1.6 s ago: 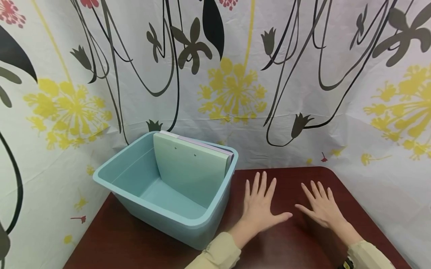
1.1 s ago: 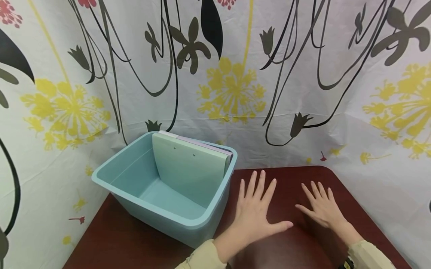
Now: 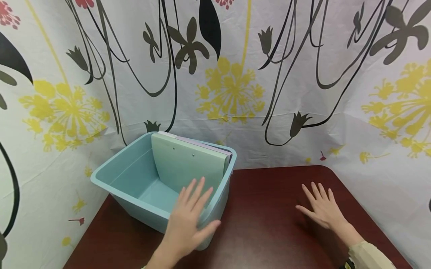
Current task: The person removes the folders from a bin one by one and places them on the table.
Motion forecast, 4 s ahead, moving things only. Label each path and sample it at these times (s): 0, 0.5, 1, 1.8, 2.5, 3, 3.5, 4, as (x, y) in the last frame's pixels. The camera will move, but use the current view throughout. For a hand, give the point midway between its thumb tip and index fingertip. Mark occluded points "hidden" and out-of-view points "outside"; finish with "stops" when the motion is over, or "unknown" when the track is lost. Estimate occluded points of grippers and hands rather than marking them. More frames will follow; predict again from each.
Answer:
left hand: (220, 204) (161, 189) (130, 186) (114, 186) stops
right hand: (304, 196) (303, 196) (302, 193) (294, 188) (280, 180) (265, 164) (251, 154) (237, 148)

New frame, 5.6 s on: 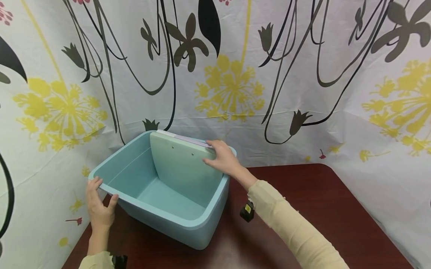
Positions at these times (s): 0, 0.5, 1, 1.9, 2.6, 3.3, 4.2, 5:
mint green folder: (186, 168) (186, 168) (186, 168) (184, 161) (181, 144) (187, 123) (219, 101) (275, 91)
right hand: (208, 150) (207, 152) (205, 155) (207, 150) (216, 141) (236, 134) (278, 129) (334, 132)

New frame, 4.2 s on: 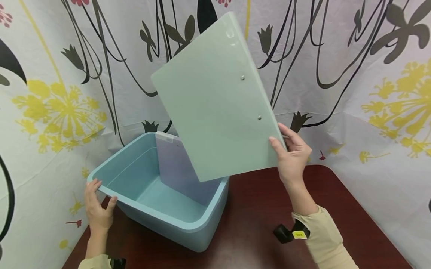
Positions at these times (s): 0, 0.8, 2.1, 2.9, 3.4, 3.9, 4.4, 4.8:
mint green folder: (219, 102) (274, 93) (300, 126) (288, 153) (283, 165) (277, 178) (272, 185) (270, 188)
right hand: (278, 131) (334, 133) (359, 160) (340, 179) (333, 186) (323, 193) (316, 198) (313, 200)

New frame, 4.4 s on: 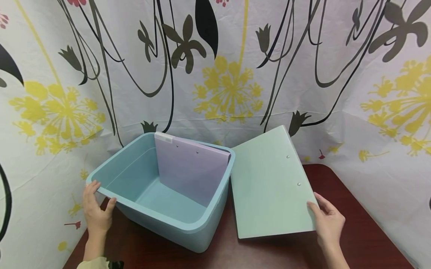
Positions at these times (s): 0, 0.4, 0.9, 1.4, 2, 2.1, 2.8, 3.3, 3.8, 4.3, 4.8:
mint green folder: (271, 185) (270, 188) (267, 190) (264, 194) (261, 198) (260, 199) (260, 202) stops
right hand: (316, 197) (313, 199) (309, 200) (305, 201) (302, 205) (302, 206) (301, 211) (300, 213) (300, 215) (302, 215) (304, 207)

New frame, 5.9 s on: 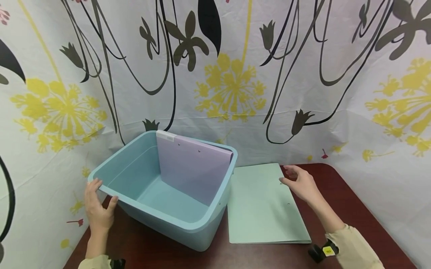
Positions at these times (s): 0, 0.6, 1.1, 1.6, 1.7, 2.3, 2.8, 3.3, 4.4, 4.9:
lilac folder: (192, 167) (192, 167) (192, 167) (192, 167) (192, 167) (192, 167) (192, 167) (191, 168) (190, 141) (193, 121)
right hand: (286, 173) (264, 155) (248, 146) (230, 144) (226, 145) (215, 150) (214, 152) (213, 152) (223, 135) (235, 126)

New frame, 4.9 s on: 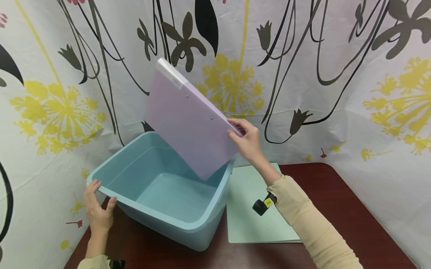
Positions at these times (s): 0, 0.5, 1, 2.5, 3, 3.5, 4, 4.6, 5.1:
lilac folder: (191, 122) (199, 101) (226, 77) (292, 96) (299, 127) (308, 150) (317, 165) (319, 176) (318, 184)
right hand: (232, 126) (252, 118) (282, 109) (353, 128) (355, 144) (362, 162) (370, 174) (368, 180) (365, 185)

